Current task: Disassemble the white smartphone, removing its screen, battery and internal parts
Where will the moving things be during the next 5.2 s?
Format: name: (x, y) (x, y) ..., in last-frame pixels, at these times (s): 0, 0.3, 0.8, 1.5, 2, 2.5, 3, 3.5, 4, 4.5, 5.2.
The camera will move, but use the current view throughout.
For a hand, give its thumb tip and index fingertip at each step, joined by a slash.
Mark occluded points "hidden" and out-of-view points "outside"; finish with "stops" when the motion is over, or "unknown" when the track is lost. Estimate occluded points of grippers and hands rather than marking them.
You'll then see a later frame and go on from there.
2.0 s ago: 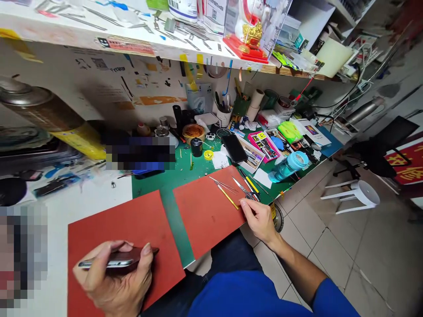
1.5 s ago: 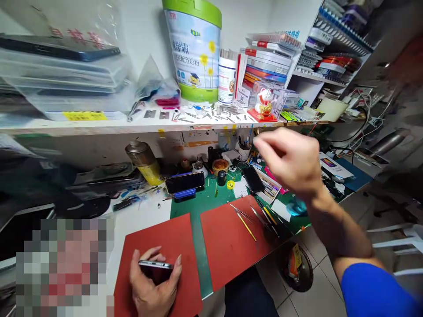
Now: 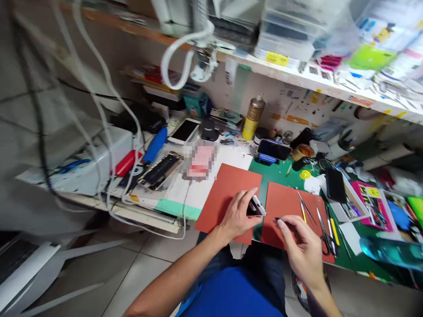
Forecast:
white smartphone: (256, 207) (263, 212) (263, 207) (266, 207) (264, 209) (260, 208) (258, 205) (258, 205) (254, 202) (249, 200) (250, 197)
small metal razor blade: (278, 219) (282, 224) (276, 213) (278, 212) (276, 214) (273, 211) (272, 210) (269, 210) (272, 204) (258, 198) (257, 195)
left hand: (258, 212)/(255, 189) (265, 217)/(264, 194) (267, 211)/(264, 190) (267, 209)/(268, 190) (267, 213)/(266, 191) (263, 214)/(271, 213) (261, 209)/(266, 208) (261, 210)/(266, 209) (255, 205)/(261, 200) (240, 199)/(252, 194) (243, 194)/(254, 191)
right hand: (283, 227)/(282, 224) (283, 229)/(281, 226) (280, 222)/(280, 211) (283, 220)/(278, 209) (280, 216)/(276, 213) (275, 214)/(271, 211) (277, 216)/(272, 211) (273, 213)/(269, 212) (275, 209)/(271, 206) (262, 204)/(257, 200) (261, 198)/(256, 198)

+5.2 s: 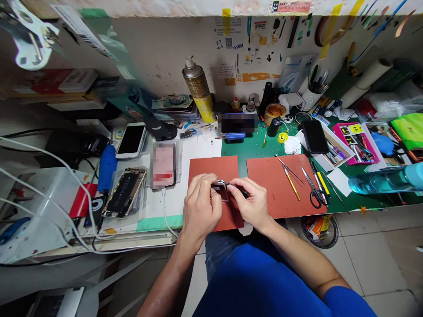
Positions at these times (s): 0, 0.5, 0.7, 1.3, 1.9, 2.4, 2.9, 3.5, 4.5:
small metal razor blade: (227, 184) (228, 183) (229, 181) (228, 183) (228, 185) (229, 185) (229, 189) (229, 192) (228, 195)
left hand: (211, 189)/(220, 182) (212, 182)/(219, 177) (212, 181)/(219, 177) (210, 180)/(216, 176) (209, 180)/(215, 176) (210, 180)/(215, 176) (210, 180)/(216, 176) (210, 180)/(216, 176) (223, 179)/(218, 175)
right hand: (232, 186)/(227, 187) (233, 186)/(227, 185) (231, 183)/(229, 183) (231, 185)/(227, 187) (232, 187)/(228, 188) (229, 186)/(229, 187) (230, 189)/(229, 191) (232, 193)/(229, 195) (233, 196)/(229, 201)

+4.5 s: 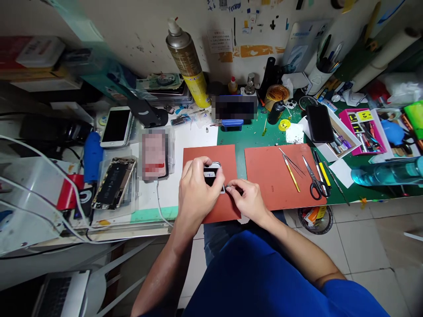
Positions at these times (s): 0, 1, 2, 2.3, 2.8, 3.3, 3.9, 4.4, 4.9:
white smartphone: (212, 176) (210, 187) (210, 201) stops
small metal razor blade: (225, 187) hidden (218, 217) (216, 217) (219, 216) (221, 213) (218, 214) (219, 211) (226, 205)
left hand: (218, 170)/(213, 167) (217, 189)/(202, 168) (219, 207)/(210, 218) (219, 208)/(210, 219) (214, 213)/(211, 214) (212, 215)/(211, 214) (212, 212)/(210, 214) (212, 212)/(211, 213) (210, 215)/(209, 217)
right hand: (229, 188)/(226, 193) (224, 195)/(214, 190) (229, 221)/(216, 218) (228, 225)/(213, 218) (231, 219)/(220, 217) (232, 216)/(221, 212) (231, 218)/(217, 214) (230, 218)/(219, 210) (236, 207)/(228, 206)

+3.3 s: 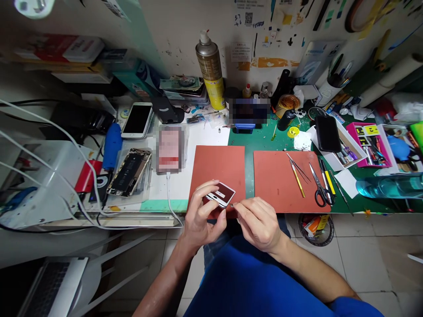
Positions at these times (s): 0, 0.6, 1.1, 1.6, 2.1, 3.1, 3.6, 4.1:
white smartphone: (220, 195) (219, 196) (220, 195) (219, 196) (219, 196) (218, 199) (216, 204) (219, 198)
small metal razor blade: (232, 206) (231, 207) (230, 204) (235, 200) (235, 198) (236, 195) (236, 196) (266, 165)
left hand: (221, 209)/(223, 206) (221, 206)/(222, 206) (221, 205)/(223, 205) (219, 209)/(219, 210) (219, 209)/(221, 208) (227, 204)/(209, 205) (228, 208)/(203, 200) (232, 204)/(207, 197)
right hand: (241, 211)/(232, 206) (240, 213)/(228, 207) (238, 213)/(229, 205) (244, 204)/(236, 202) (242, 206)/(235, 198) (243, 200)/(236, 195) (247, 201)/(235, 195) (256, 175)/(259, 179)

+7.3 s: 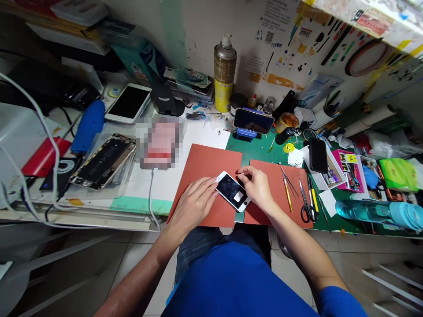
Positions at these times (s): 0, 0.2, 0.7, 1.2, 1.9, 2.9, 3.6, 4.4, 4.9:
white smartphone: (231, 191) (231, 190) (232, 190) (231, 194) (223, 210) (227, 193) (228, 187) (230, 189) (226, 186)
left hand: (214, 193)/(222, 184) (214, 194)/(221, 182) (204, 189)/(213, 181) (204, 193)/(219, 188) (192, 196)/(218, 181) (195, 173)/(222, 165) (216, 189)/(228, 174) (215, 177)/(230, 169) (220, 169)/(228, 168)
right hand: (241, 175)/(237, 175) (280, 156)/(274, 153) (240, 204)/(246, 181) (236, 209)/(237, 189) (232, 229)/(233, 207) (228, 208)/(236, 189) (227, 200)/(234, 187) (228, 206)/(241, 187) (227, 201)/(233, 188)

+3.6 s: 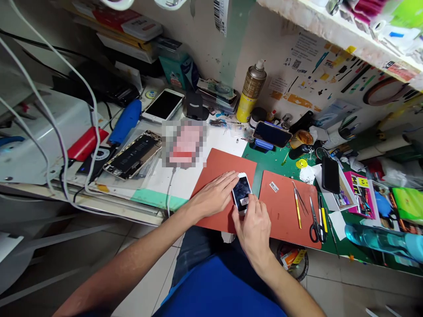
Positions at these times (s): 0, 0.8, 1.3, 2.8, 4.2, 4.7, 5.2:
thin black screwdriver: (321, 217) (321, 217) (321, 217) (322, 205) (322, 204) (283, 194) (256, 195)
left hand: (230, 194)/(243, 180) (232, 181)/(246, 176) (237, 175)/(244, 175) (238, 177)/(251, 169) (237, 175)/(240, 175) stops
right hand: (239, 206)/(247, 194) (241, 212)/(255, 195) (240, 207)/(247, 195) (329, 212)/(321, 211) (327, 209)/(324, 205) (273, 194)/(268, 192) (250, 193)/(244, 187)

